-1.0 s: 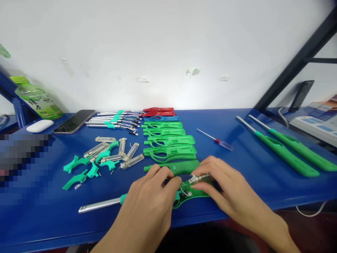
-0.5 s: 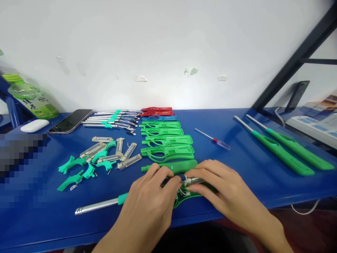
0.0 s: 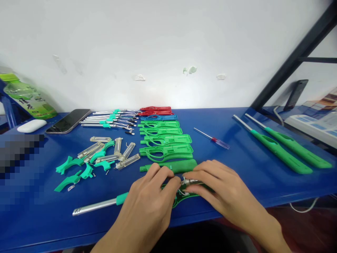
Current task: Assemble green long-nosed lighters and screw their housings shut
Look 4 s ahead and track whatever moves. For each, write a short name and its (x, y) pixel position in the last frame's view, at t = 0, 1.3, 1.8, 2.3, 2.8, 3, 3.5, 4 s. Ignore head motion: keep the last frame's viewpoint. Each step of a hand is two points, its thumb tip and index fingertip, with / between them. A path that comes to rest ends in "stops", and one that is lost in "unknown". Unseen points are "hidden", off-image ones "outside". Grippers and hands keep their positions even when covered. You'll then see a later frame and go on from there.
clear plastic lighter fuel tank: (193, 181) (192, 180) (192, 180) (193, 180) (193, 179) (194, 179) (194, 179) (198, 187)
left hand: (169, 182)/(178, 188) (175, 180)/(181, 184) (175, 181)/(181, 183) (178, 183)/(182, 184) (178, 183)/(183, 184) (176, 183)/(182, 186) (169, 182)/(180, 182) (170, 201)/(179, 194)
right hand: (188, 187)/(185, 181) (195, 182)/(188, 178) (194, 184)/(187, 178) (195, 182)/(189, 179) (194, 184)/(188, 177) (196, 178)/(189, 174) (195, 182)/(188, 175) (201, 187)/(190, 181)

